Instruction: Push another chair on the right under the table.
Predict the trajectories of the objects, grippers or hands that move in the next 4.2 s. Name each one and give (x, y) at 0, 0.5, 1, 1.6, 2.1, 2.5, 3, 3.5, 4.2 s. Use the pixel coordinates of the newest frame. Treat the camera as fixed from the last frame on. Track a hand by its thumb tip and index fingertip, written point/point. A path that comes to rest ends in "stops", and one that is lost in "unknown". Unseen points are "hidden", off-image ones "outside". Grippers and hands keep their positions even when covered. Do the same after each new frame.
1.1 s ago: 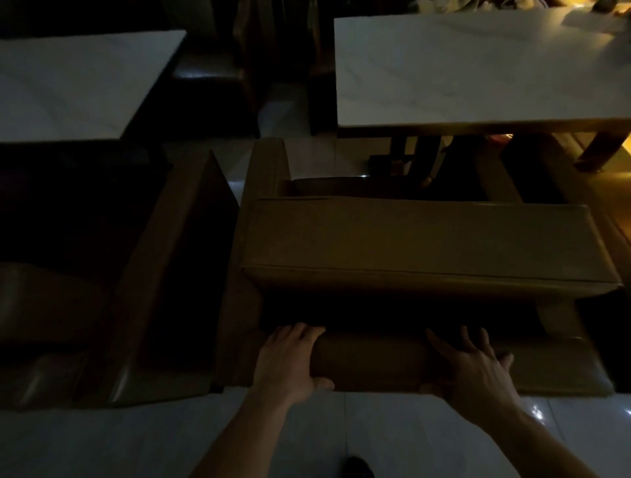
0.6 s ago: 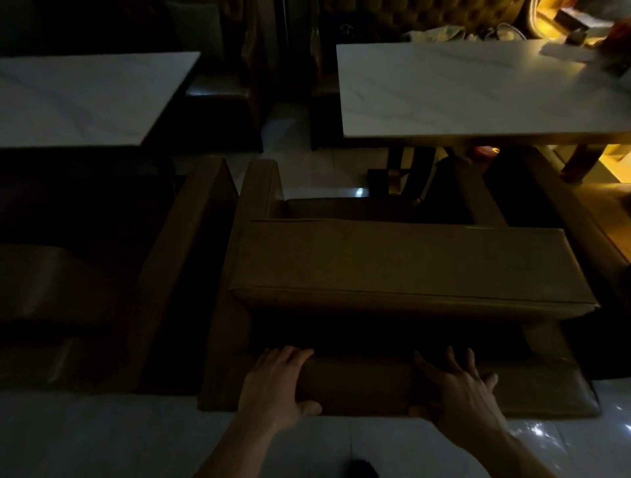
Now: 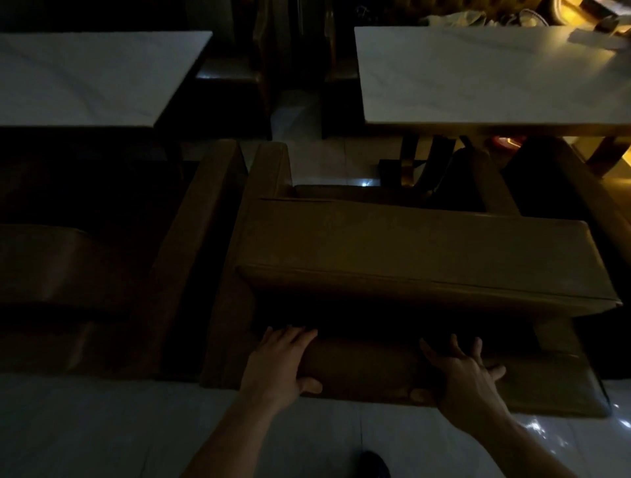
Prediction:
brown leather armchair: (409, 281) (407, 268) (408, 270) outside stops
left hand: (326, 379)/(318, 320) (329, 366)/(318, 309) (327, 366)/(317, 309) (342, 417)/(319, 339) outside/(445, 357) outside outside outside outside
right hand: (412, 388)/(420, 331) (411, 375)/(421, 317) (409, 375)/(420, 319) (438, 408)/(452, 340) outside unknown

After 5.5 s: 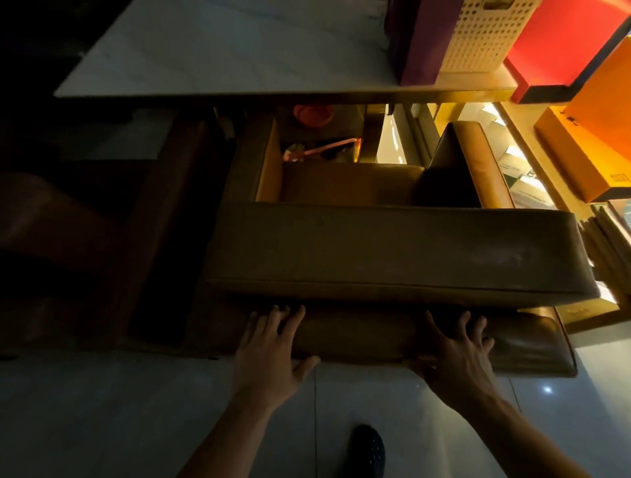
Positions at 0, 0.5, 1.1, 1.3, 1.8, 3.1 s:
brown leather armchair: (385, 256) (366, 284) (358, 238) (356, 237) (354, 240) (339, 250)
left hand: (320, 356)/(301, 306) (282, 403)/(266, 347) (287, 322)/(272, 277) (288, 321)/(270, 276) (286, 327)/(268, 283) (262, 386)/(252, 338)
right hand: (403, 359)/(428, 307) (375, 396)/(402, 340) (368, 324)/(391, 278) (369, 324)/(392, 278) (375, 335)/(394, 295) (381, 382)/(395, 329)

